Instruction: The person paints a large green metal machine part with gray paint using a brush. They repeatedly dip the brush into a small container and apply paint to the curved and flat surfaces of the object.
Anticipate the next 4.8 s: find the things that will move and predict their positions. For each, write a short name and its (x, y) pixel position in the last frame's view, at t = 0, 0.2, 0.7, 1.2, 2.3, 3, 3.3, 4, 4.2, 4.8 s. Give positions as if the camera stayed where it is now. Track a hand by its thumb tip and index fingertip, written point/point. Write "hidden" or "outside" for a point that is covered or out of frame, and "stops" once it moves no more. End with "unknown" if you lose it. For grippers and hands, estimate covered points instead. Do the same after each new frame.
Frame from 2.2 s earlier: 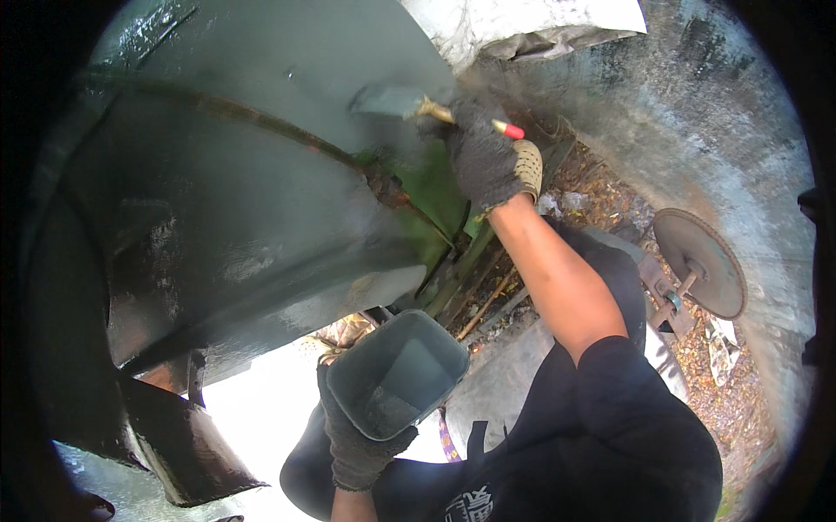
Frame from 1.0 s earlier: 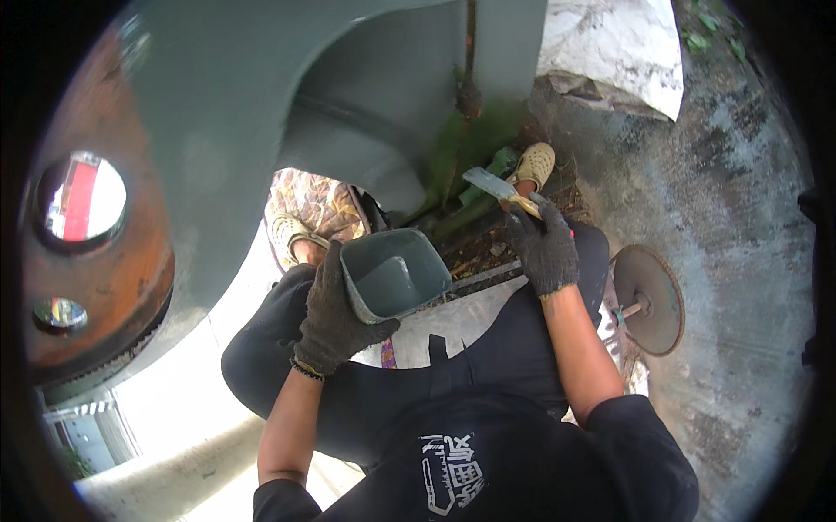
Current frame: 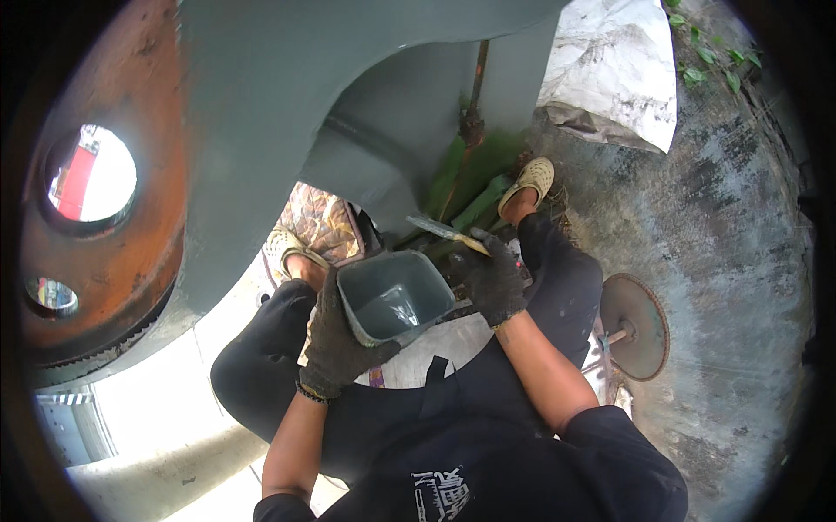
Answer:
paintbrush with red-tipped wooden handle: (456, 236) (450, 237) (472, 224) (456, 277) (493, 154) (448, 151) (524, 68) (440, 157) (457, 59) (449, 172)
small rectangular plastic paint container: (395, 298) (417, 302) (427, 299) (414, 291) (391, 271) (390, 287) (393, 287) (383, 290) stops
left hand: (401, 344)/(360, 270) (410, 359)/(363, 269) (418, 356)/(366, 261) (421, 327)/(391, 259) (401, 320)/(342, 247) (389, 334)/(342, 260) (397, 339)/(340, 260) (387, 336)/(335, 262) stops
right hand: (483, 236)/(465, 234) (475, 240)/(459, 236) (487, 238)/(485, 227) (469, 289)/(459, 264) (499, 171)/(506, 156) (453, 145)/(452, 142) (488, 34)/(482, 24) (448, 152)/(448, 146) (460, 62)/(459, 57) (454, 174)/(452, 166)

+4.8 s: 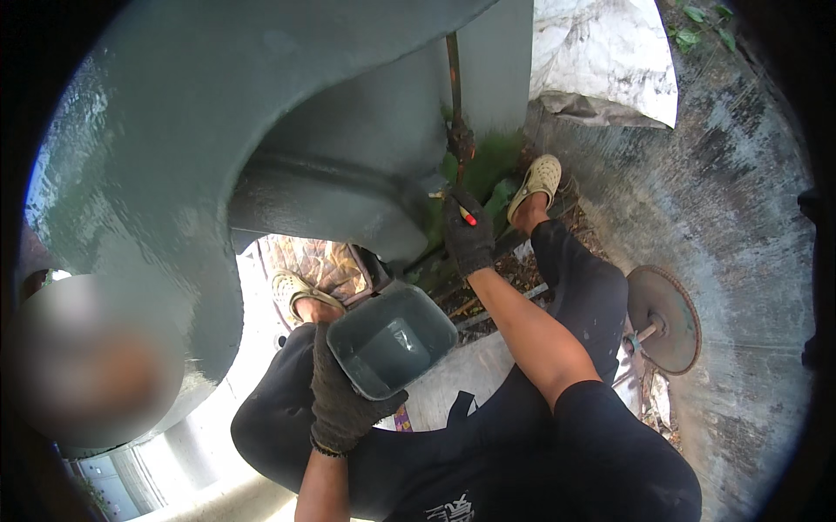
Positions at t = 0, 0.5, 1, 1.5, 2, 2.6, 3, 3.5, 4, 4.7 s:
paintbrush with red-tipped wooden handle: (441, 196) (488, 59) (441, 191) (402, 69) (434, 200) (381, 154) (443, 206) (300, 142) (453, 229) (445, 243)
left hand: (403, 390)/(334, 319) (398, 394)/(327, 321) (403, 392)/(335, 318) (398, 390)/(331, 321) (404, 389)/(339, 319) (395, 389)/(324, 321) (398, 380)/(335, 314) (395, 382)/(327, 318) (398, 379)/(335, 315) (402, 377)/(358, 318)
right hand: (447, 197)/(444, 188) (459, 32)/(444, 22) (448, 192)/(442, 183) (408, 71)/(399, 60) (436, 200)/(436, 191) (379, 192)/(373, 164) (431, 210)/(433, 200) (306, 184)/(293, 149) (444, 240)/(444, 230) (437, 246)/(439, 242)

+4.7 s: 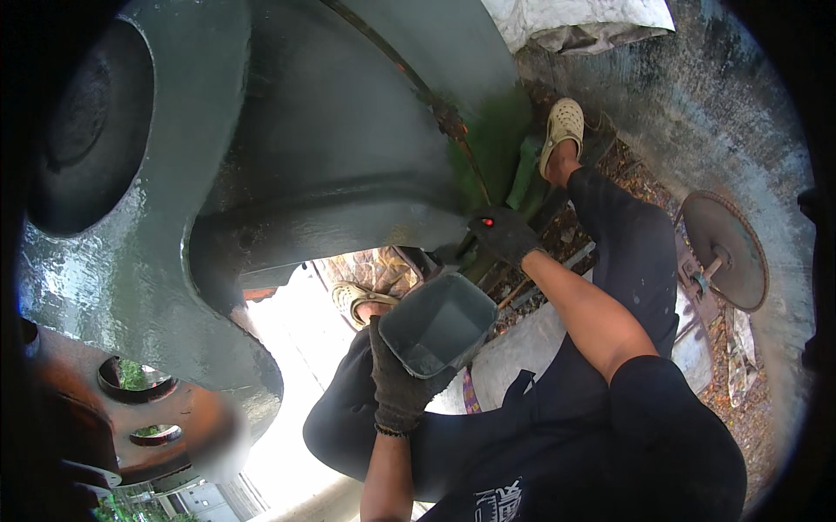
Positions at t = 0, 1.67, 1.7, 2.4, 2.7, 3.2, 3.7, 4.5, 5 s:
paintbrush with red-tipped wooden handle: (481, 219) (493, 217) (495, 214) (536, 201) (475, 283) (469, 276) (521, 198) (526, 209) (519, 206)
small rectangular plastic paint container: (436, 324) (449, 319) (450, 318) (454, 318) (449, 308) (448, 305) (386, 301) (342, 286) (357, 283)
left hand: (453, 363)/(400, 316) (465, 360)/(398, 305) (467, 360)/(399, 304) (465, 364)/(410, 306) (467, 341)/(424, 290) (473, 334)/(417, 286) (374, 306)/(349, 314) (332, 261)/(331, 262) (347, 266)/(344, 270)
right hand: (472, 224)/(475, 219) (485, 235)/(483, 224) (491, 233)/(487, 221) (566, 194)/(550, 186) (479, 280)/(473, 268) (466, 276)/(463, 264) (551, 192)/(533, 197) (561, 203)/(543, 204) (555, 202)/(539, 204)

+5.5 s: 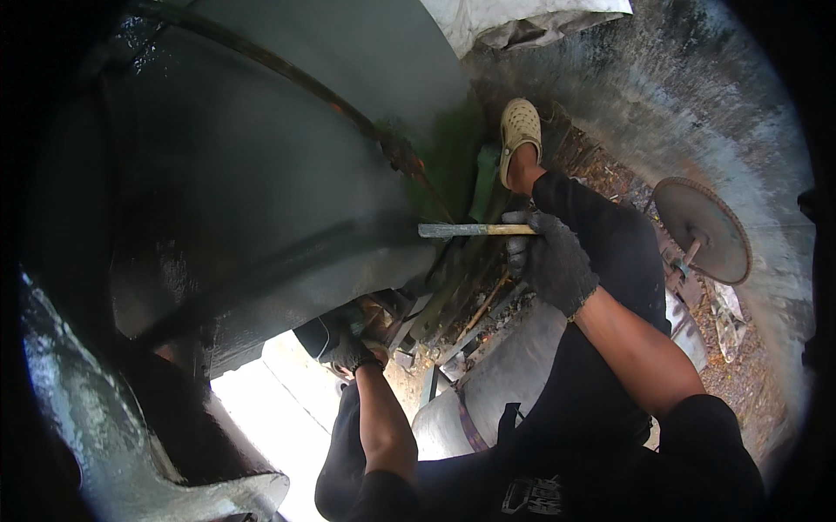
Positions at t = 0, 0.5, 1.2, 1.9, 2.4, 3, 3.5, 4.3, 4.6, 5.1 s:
paintbrush with red-tipped wooden handle: (489, 230) (529, 155) (470, 137) (399, 127) (444, 179) (447, 158) (450, 112) (445, 144) (462, 159) (425, 86)
left hand: (329, 325)/(326, 328) (375, 226)/(352, 213) (326, 111)/(333, 126) (332, 115)/(327, 123) (321, 123)/(315, 127) (324, 123)/(318, 129) (316, 122)/(306, 132) (321, 108)/(316, 121) (324, 114)/(320, 124) (372, 307)/(350, 288)
right hand: (529, 221)/(510, 222) (561, 165)/(545, 154) (489, 151)/(481, 132) (428, 129)/(417, 115) (469, 180)/(467, 175) (473, 157)/(467, 150) (466, 110)/(458, 107) (463, 143)/(460, 137) (478, 158)/(477, 154) (438, 88)/(433, 86)

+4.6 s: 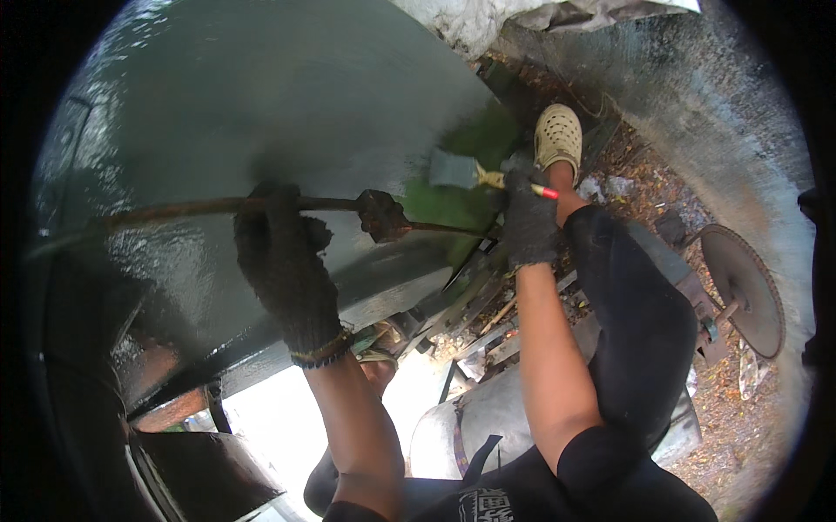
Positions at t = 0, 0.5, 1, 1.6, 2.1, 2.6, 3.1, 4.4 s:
paintbrush with red-tipped wooden handle: (486, 177) (420, 113) (494, 185) (399, 65) (466, 160) (505, 189) (400, 81) (526, 155)
left hand: (276, 188)/(284, 187) (365, 355)/(345, 333) (396, 438)/(386, 420) (400, 449)/(390, 427) (412, 438)/(402, 416) (418, 431)/(408, 410) (419, 433)/(407, 412) (422, 428)/(412, 407)
right hand: (505, 179)/(505, 172) (435, 118)/(432, 110) (488, 197)/(495, 183) (432, 100)/(428, 82) (482, 177)/(481, 157) (516, 196)/(509, 190) (426, 113)/(418, 100) (526, 153)/(525, 144)

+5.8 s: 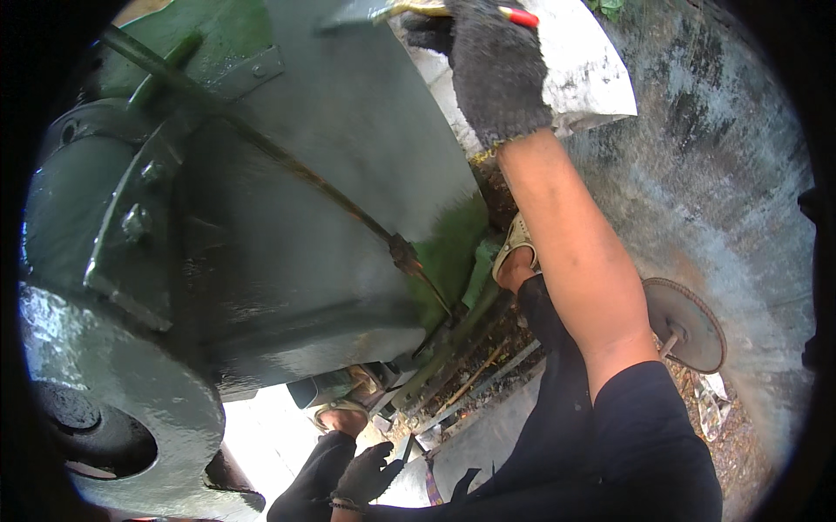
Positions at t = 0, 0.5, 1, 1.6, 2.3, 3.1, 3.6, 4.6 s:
paintbrush with red-tipped wooden handle: (408, 8) (503, 206) outside (452, 136) (457, 118) (451, 120) (473, 146) (509, 175)
left hand: (399, 467)/(390, 448) (399, 459)/(391, 446) (403, 456)/(393, 441) (387, 453)/(390, 447) (395, 452)/(393, 442) (397, 459)/(389, 445) stops
right hand: (444, 6)/outside (506, 197)/(500, 195) outside (473, 140)/(461, 131) (480, 119)/(468, 112) (464, 109)/(460, 117) (493, 152)/(484, 146) (505, 174)/(501, 177)

